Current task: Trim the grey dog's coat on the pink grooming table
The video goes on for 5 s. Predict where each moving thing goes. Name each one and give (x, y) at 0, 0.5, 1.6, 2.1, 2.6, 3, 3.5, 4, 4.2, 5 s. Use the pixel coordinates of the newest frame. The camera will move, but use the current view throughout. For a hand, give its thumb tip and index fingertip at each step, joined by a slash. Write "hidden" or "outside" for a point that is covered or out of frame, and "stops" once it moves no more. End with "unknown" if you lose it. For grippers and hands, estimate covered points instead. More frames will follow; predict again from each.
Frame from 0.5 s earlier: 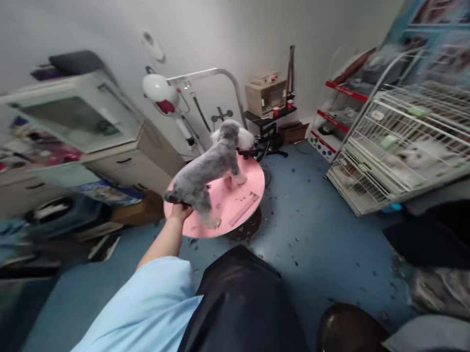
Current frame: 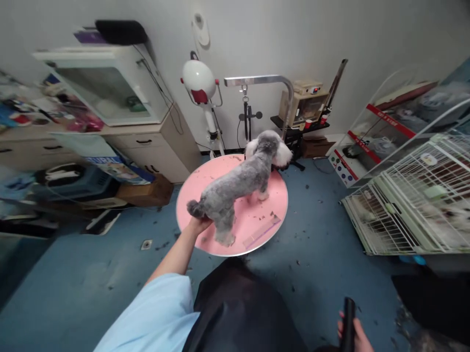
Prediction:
black and white electric clipper: (348, 324) (295, 195) (262, 133) (262, 135) (268, 140) (272, 146) (280, 145) (277, 143) (269, 143) (262, 143)
left hand: (206, 202)/(209, 203) (200, 189)/(201, 198) (256, 173)/(258, 175) (257, 175)/(257, 177) (253, 175)/(254, 177) (252, 175)/(252, 178) (253, 175)/(252, 178) (253, 176)/(252, 179) (252, 176)/(252, 180) (253, 180)/(252, 185)
right hand: (342, 302)/(329, 311) (295, 187)/(290, 190) (257, 135)/(261, 134) (257, 135)/(260, 136) (264, 139)/(265, 143) (270, 146)/(270, 147) (273, 152)/(273, 150) (269, 149)/(269, 149) (259, 148)/(263, 147) (254, 149)/(257, 146)

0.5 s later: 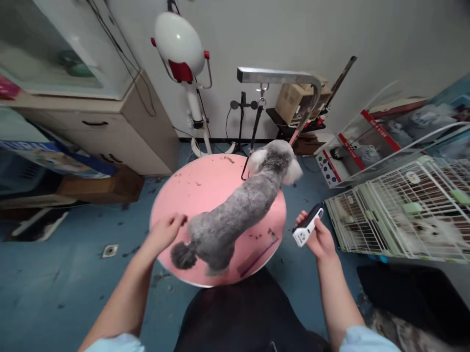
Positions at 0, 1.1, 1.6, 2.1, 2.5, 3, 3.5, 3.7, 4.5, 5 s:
black and white electric clipper: (308, 225) (275, 146) (274, 149) (282, 157) (288, 167) (298, 167) (295, 165) (284, 162) (275, 160) (266, 166)
left hand: (189, 213)/(189, 222) (264, 195)/(265, 197) (264, 198)/(264, 200) (260, 198)/(260, 199) (259, 198)/(258, 200) (260, 198)/(257, 200) (259, 200)/(258, 203) (259, 201)/(259, 204) (261, 207)/(260, 212) (264, 208)/(259, 214)
right hand: (309, 216)/(300, 216) (270, 149)/(271, 146) (269, 149)/(270, 148) (280, 158)/(276, 158) (287, 168)/(283, 165) (291, 177)/(288, 170) (286, 172)/(283, 169) (273, 169)/(275, 164) (265, 168)/(268, 163) (257, 170)/(259, 168)

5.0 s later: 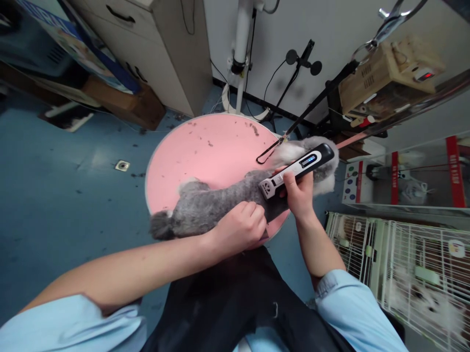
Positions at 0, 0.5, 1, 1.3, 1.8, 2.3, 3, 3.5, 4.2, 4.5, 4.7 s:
black and white electric clipper: (297, 170) (305, 208) (336, 185) (340, 185) (324, 202) (298, 225) (308, 211) (333, 186) (338, 153) (318, 150) (319, 146)
left hand: (269, 220)/(259, 223) (261, 212)/(253, 216) (293, 178)/(283, 175) (292, 175)/(280, 174) (290, 178)/(279, 174) (288, 182)/(277, 174) (289, 187)/(281, 177) (282, 195)/(276, 179) (284, 202)/(285, 186) (284, 197)/(283, 193) (283, 198)/(281, 196)
right hand: (284, 172)/(287, 167) (309, 217)/(298, 196) (319, 188)/(322, 180) (320, 189)/(323, 182) (306, 208)/(313, 196) (279, 226)/(290, 212) (297, 219)/(299, 205) (322, 184)/(320, 177) (314, 163)/(321, 154) (301, 161)/(309, 152) (302, 157)/(310, 148)

